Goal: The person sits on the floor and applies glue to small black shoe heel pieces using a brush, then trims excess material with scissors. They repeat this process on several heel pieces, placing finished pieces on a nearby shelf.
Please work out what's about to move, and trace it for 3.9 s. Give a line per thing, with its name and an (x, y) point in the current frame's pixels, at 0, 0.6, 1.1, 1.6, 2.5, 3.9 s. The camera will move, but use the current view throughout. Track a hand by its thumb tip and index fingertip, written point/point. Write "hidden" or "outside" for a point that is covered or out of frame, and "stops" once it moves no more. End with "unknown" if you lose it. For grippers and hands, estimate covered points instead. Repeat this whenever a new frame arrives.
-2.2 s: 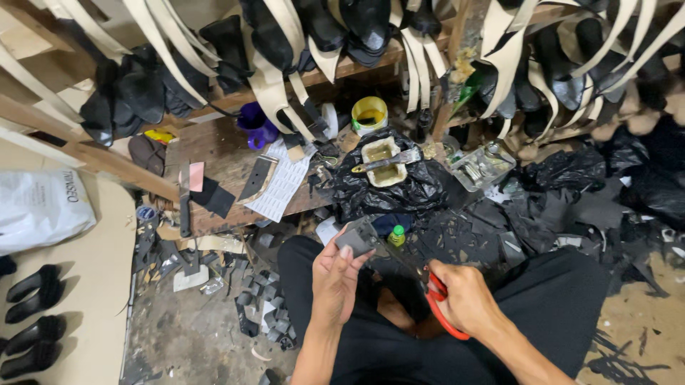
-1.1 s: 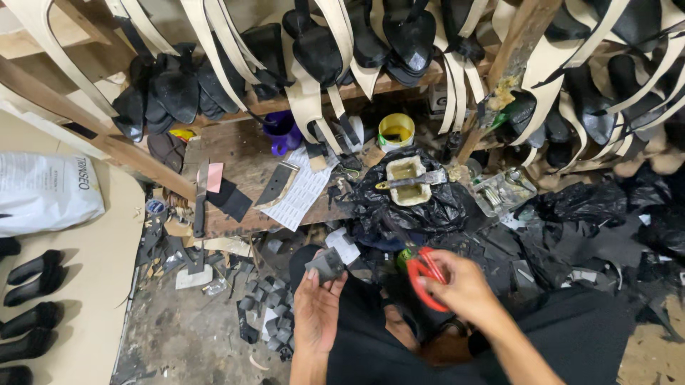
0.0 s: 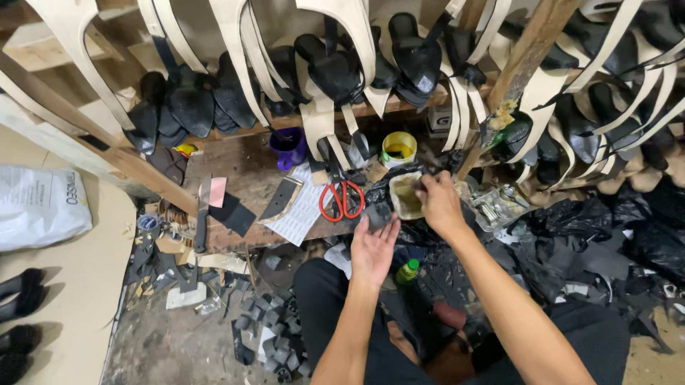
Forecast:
glue brush with yellow-tipped handle: (426, 188) (500, 192) (428, 198) (439, 176) (512, 207) (497, 180)
small black heel block: (378, 216) (384, 208) (382, 215) (386, 216) (405, 233) (396, 247)
left hand: (363, 219)/(377, 212) (374, 210)/(381, 206) (374, 217)/(381, 215) (380, 220)/(385, 215) (409, 250)/(393, 218) (377, 257)/(391, 220)
right hand: (419, 193)/(421, 181) (498, 184)/(497, 180) (417, 203)/(427, 201) (432, 186)/(432, 178) (481, 217)/(482, 207) (471, 188)/(468, 176)

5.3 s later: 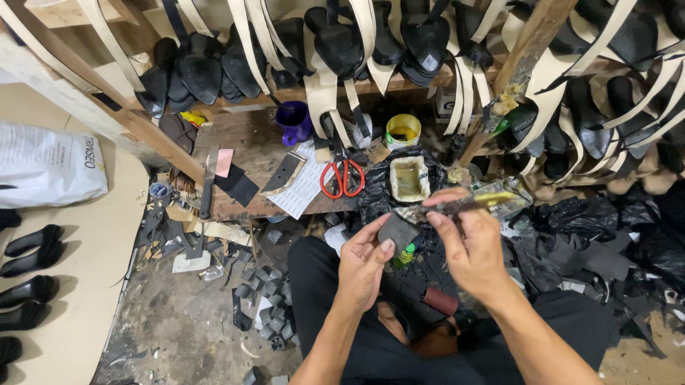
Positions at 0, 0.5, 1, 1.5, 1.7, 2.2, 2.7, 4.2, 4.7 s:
glue brush with yellow-tipped handle: (460, 206) (465, 222) (490, 212) (482, 237) (480, 236) (454, 266) (428, 309) (409, 312) (440, 252)
small black heel block: (397, 232) (391, 225) (386, 225) (380, 229) (384, 231) (386, 231) (384, 226) (384, 226) (373, 225)
left hand: (392, 243)/(392, 216) (383, 237)/(383, 210) (369, 232)/(383, 215) (376, 232)/(376, 213) (373, 234)/(383, 218) (372, 232)/(383, 225) (365, 228)/(384, 221) (364, 228)/(382, 224) (356, 229)/(372, 223)
right hand: (431, 213)/(427, 204) (443, 228)/(436, 220) (464, 220)/(458, 208) (448, 235)/(450, 221) (447, 236)/(448, 218) (429, 254)/(428, 242) (417, 292)/(420, 273) (408, 299)/(401, 276) (428, 249)/(422, 238)

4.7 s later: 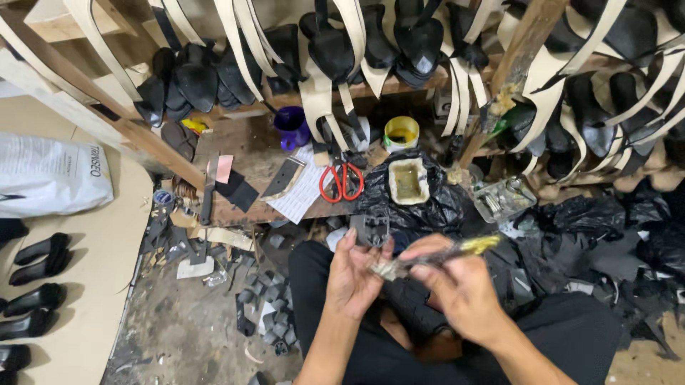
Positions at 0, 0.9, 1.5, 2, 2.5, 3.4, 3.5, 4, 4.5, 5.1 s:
glue brush with yellow-tipped handle: (437, 257) (426, 181) (462, 219) (470, 230) (465, 244) (428, 280) (412, 304) (415, 305) (469, 235) (470, 270)
small black heel block: (370, 230) (344, 237) (377, 239) (375, 236) (372, 232) (378, 242) (375, 234) (372, 235) (387, 254) (384, 242)
left hand: (353, 234)/(369, 228) (330, 243)/(340, 229) (376, 251)/(369, 218) (367, 244)/(370, 218) (366, 242)/(373, 223) (366, 241)/(375, 234) (362, 237)/(371, 233) (354, 236)/(374, 232) (366, 250)/(380, 243) (378, 249)/(386, 227)
right hand: (425, 254)/(418, 243) (424, 180)/(425, 173) (431, 227)/(427, 214) (432, 239)/(427, 229) (430, 248)/(426, 238) (407, 262)/(410, 253) (400, 278)/(398, 267) (402, 289)/(398, 277) (440, 242)/(435, 233) (436, 275)/(432, 263)

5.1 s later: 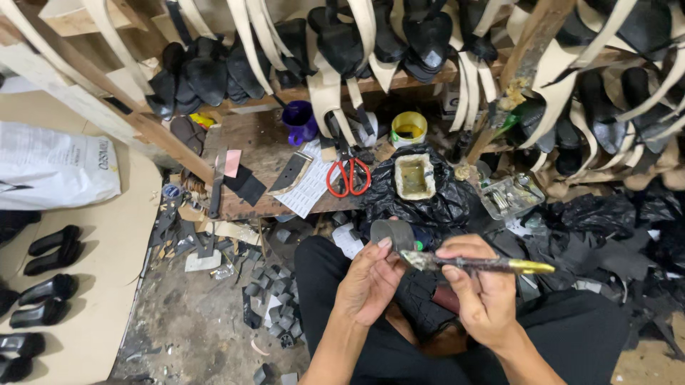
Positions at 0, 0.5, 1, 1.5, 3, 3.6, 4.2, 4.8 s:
glue brush with yellow-tipped handle: (477, 263) (478, 268) (433, 287) (465, 240) hidden (517, 243) (533, 260) (532, 247)
small black heel block: (392, 235) (395, 238) (396, 233) (366, 219) hidden (233, 125) stops
left hand: (386, 242)/(394, 221) (383, 237)/(393, 232) (380, 235)/(391, 229) (348, 224)/(355, 222) (242, 155)/(221, 136) (255, 327)/(249, 323) (273, 354)/(273, 343) (318, 286)/(305, 270)
right hand: (443, 267)/(439, 255) (447, 257)/(449, 246) (423, 264)/(421, 254) (438, 241)/(434, 232) (472, 223)/(478, 222) (501, 240)/(499, 227) (515, 249)/(517, 230) (516, 241)/(518, 233)

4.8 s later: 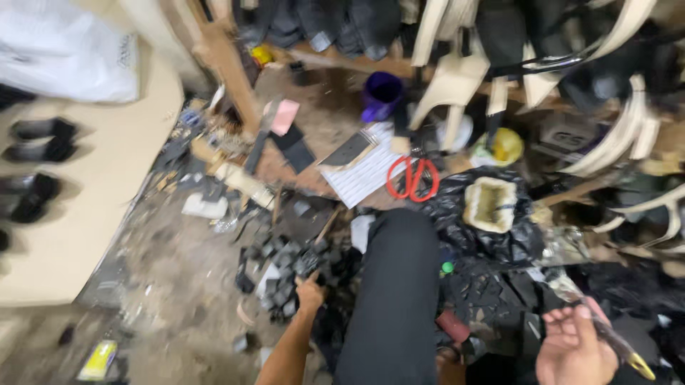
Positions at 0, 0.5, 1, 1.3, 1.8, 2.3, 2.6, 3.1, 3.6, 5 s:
glue brush with yellow-tipped handle: (599, 324) (588, 321) (583, 288) (640, 317) (642, 314) (511, 214) (559, 189) (563, 242) (634, 307) (636, 331)
small black heel block: hidden (313, 273) (325, 233) (517, 240) (517, 224) (446, 196) (441, 197) (463, 219) (482, 266) (504, 289)
left hand: (334, 277)/(323, 255) (320, 268)/(312, 254) (305, 242)/(309, 215) (519, 268)/(522, 224) (518, 238)/(519, 213) (442, 196)/(445, 194) (437, 196)/(441, 198) (454, 226)/(458, 207) (481, 285)/(472, 240) (508, 314)/(488, 272)
right hand: (583, 312)/(586, 303) (569, 309)/(574, 297) (562, 276)/(564, 263) (617, 298)/(620, 283) (622, 298)/(621, 284) (496, 214)/(504, 210) (535, 192)/(539, 187) (539, 242)/(542, 231) (593, 300)/(590, 284) (593, 321)/(591, 307)

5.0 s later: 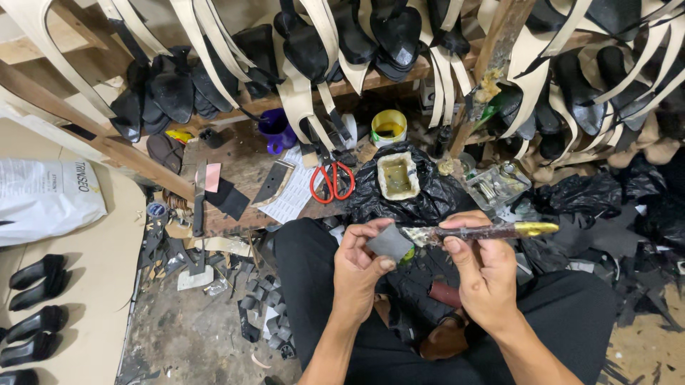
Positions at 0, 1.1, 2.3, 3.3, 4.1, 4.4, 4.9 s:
glue brush with yellow-tipped handle: (479, 232) (490, 230) (438, 241) (444, 162) (479, 208) (478, 211) (462, 239)
small black heel block: (390, 243) (391, 239) (389, 228) (361, 196) (388, 241) (386, 245) (380, 246)
left hand: (397, 262)/(376, 234) (394, 259)/(374, 220) (390, 245)/(374, 210) (364, 203)/(349, 183) (393, 261)/(379, 218) (393, 265)/(365, 211) (391, 269)/(373, 228)
right hand: (447, 238)/(445, 228) (456, 234)/(455, 222) (425, 249)/(417, 235) (425, 177)/(425, 173) (448, 225)/(440, 217) (448, 229)/(441, 221) (435, 244)/(428, 237)

